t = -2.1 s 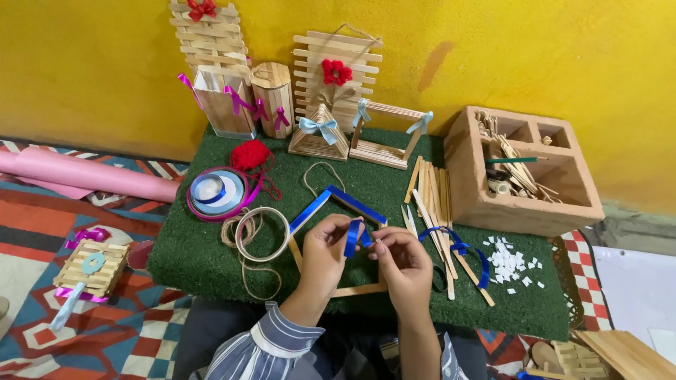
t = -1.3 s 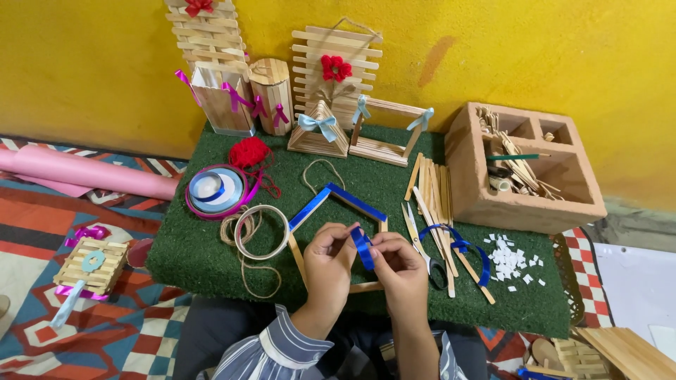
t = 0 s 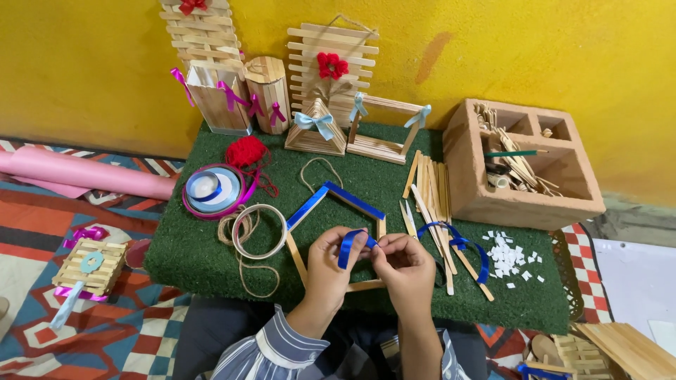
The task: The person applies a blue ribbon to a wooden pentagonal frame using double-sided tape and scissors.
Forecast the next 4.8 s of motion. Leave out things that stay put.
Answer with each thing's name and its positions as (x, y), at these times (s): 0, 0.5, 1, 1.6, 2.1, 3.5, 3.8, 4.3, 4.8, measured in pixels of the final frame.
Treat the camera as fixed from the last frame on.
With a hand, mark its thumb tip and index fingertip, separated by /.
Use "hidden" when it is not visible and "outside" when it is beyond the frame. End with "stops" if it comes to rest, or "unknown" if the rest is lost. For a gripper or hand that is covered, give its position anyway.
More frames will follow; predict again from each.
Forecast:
short blue ribbon strip: (352, 237) (347, 233) (342, 254) (347, 256) stops
left hand: (363, 238)/(363, 241) (355, 235)/(356, 232) (375, 253)/(372, 247) (380, 255)/(382, 253) (375, 253)/(376, 251) stops
right hand: (375, 255)/(383, 255) (383, 253)/(393, 237) (382, 252)/(381, 249) (391, 250)/(393, 246) (381, 253)/(385, 245) (383, 253)/(382, 250) (379, 255)/(388, 246) (379, 255)/(381, 248) (378, 254)/(378, 250)

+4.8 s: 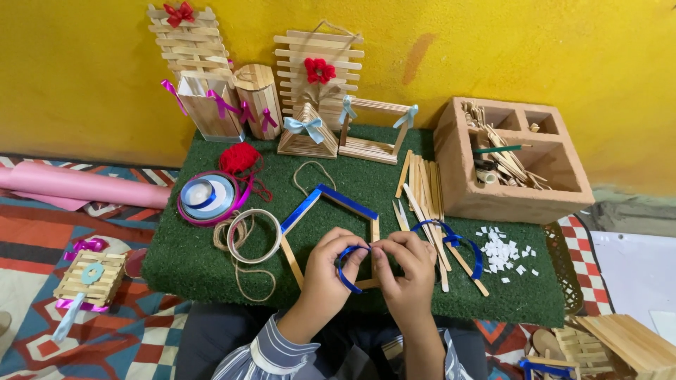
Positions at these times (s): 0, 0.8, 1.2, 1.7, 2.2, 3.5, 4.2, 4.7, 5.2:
short blue ribbon strip: (344, 256) (342, 258) (341, 260) (344, 260) (319, 245) (367, 279) (355, 265) (367, 245) (370, 249)
left hand: (365, 253)/(367, 248) (367, 254)/(365, 251) (365, 257)/(366, 253) (369, 257)/(370, 254) (337, 244)/(335, 260) (359, 283)/(357, 282) (361, 252)/(364, 246) stops
right hand: (372, 253)/(372, 248) (373, 252)/(372, 248) (370, 256)/(371, 251) (377, 252)/(377, 250) (495, 247)/(497, 247) (363, 279)/(357, 267) (374, 254)/(376, 246) stops

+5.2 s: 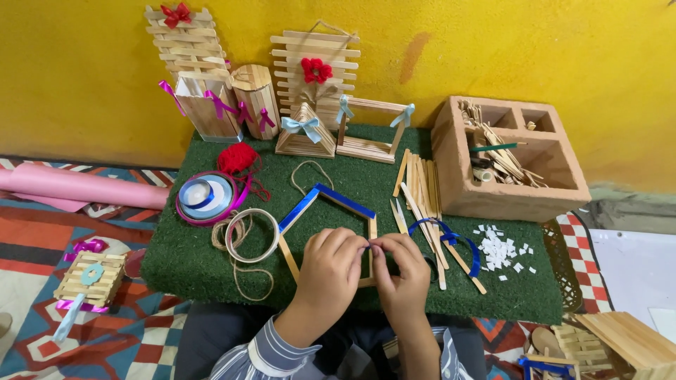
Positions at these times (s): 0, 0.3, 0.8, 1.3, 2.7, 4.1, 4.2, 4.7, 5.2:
short blue ribbon strip: (368, 247) (360, 256) (333, 243) (354, 273) (337, 284) stops
left hand: (359, 255)/(366, 244) (361, 258)/(368, 249) (341, 246)/(346, 236) (359, 289)/(366, 271) (303, 291)/(307, 289) (303, 288)/(299, 271) stops
right hand: (374, 251)/(372, 244) (382, 250)/(379, 249) (513, 261)/(522, 241) (375, 275)/(366, 271) (372, 280)/(376, 280) (368, 278)/(376, 285) (368, 278)/(376, 284) (366, 278)/(377, 284) (369, 280)/(382, 286)

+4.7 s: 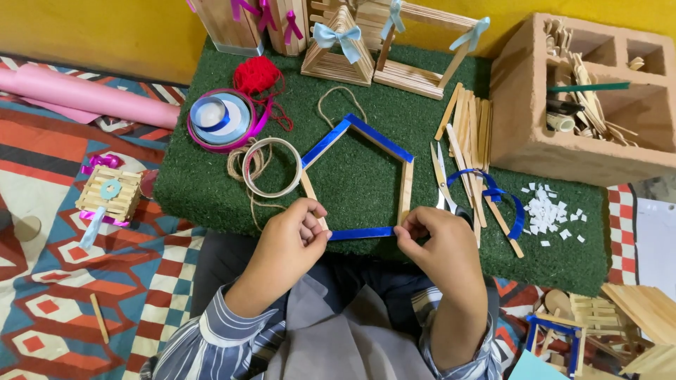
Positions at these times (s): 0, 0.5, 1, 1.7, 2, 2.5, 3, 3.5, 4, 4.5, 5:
short blue ribbon strip: (361, 233) (361, 235) (361, 234) (366, 234) (366, 231) (369, 228) (368, 229) (372, 229) stops
left hand: (326, 236)/(324, 218) (326, 238)/(322, 219) (326, 239)/(326, 218) (326, 240)/(322, 215) (320, 235)/(322, 211) (325, 240)/(333, 218) (349, 237)/(345, 225) (342, 233)/(341, 231) (341, 231)/(339, 232) (339, 238)/(342, 232) (338, 238)/(342, 232)
right hand: (397, 231)/(408, 239) (400, 234)/(413, 242) (400, 233)/(413, 239) (408, 238)/(410, 227) (420, 235)/(415, 223) (412, 236)/(408, 213) (404, 227)/(402, 219) (409, 219)/(410, 222) (418, 220)/(412, 213) (420, 222)/(417, 216) (420, 225)/(418, 222)

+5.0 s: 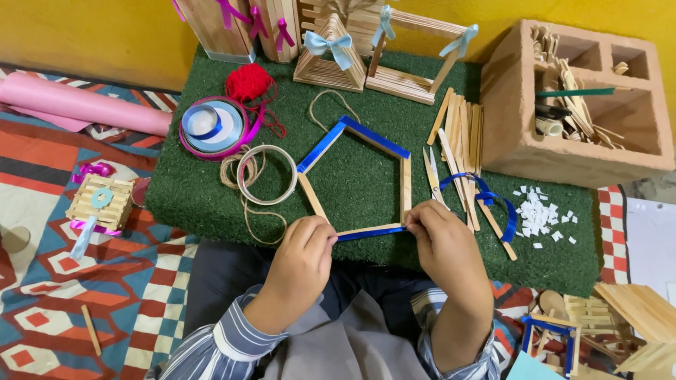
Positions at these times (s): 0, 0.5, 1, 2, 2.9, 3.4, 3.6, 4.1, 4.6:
left hand: (334, 241)/(338, 236) (334, 243)/(336, 238) (332, 237)/(334, 232) (332, 236)/(333, 222) (332, 233)/(335, 232) (331, 234)/(330, 225) (321, 233)/(326, 221) (347, 232)/(348, 228) (343, 241)/(346, 229)
right hand: (414, 228)/(411, 225) (411, 228)/(412, 229) (414, 228)/(413, 223) (409, 226)/(420, 213) (410, 227)/(409, 223) (410, 226)/(410, 221) (410, 227)/(411, 223) (411, 223)/(411, 221) (391, 257)/(382, 217)

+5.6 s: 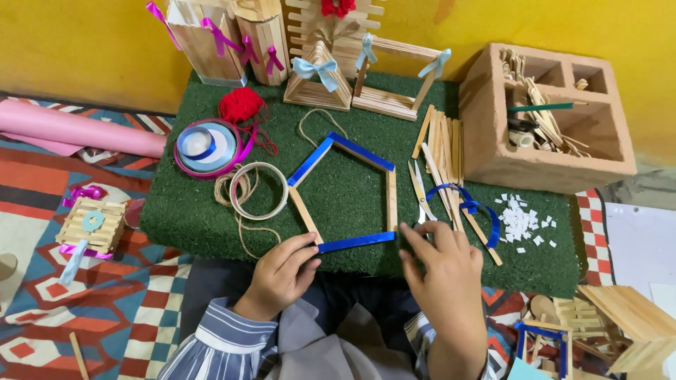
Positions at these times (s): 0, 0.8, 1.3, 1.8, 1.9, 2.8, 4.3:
left hand: (317, 258)/(315, 247) (380, 264)/(395, 230) (385, 264)/(395, 233) (386, 268)/(396, 233) (387, 272)/(396, 233) (386, 269)/(398, 232) (399, 279)/(399, 231)
right hand: (404, 255)/(401, 227) (427, 234)/(421, 234) (410, 241)/(401, 236) (428, 236)/(424, 234) (422, 239)/(412, 230) (495, 224)/(488, 215) (536, 234)/(539, 231)

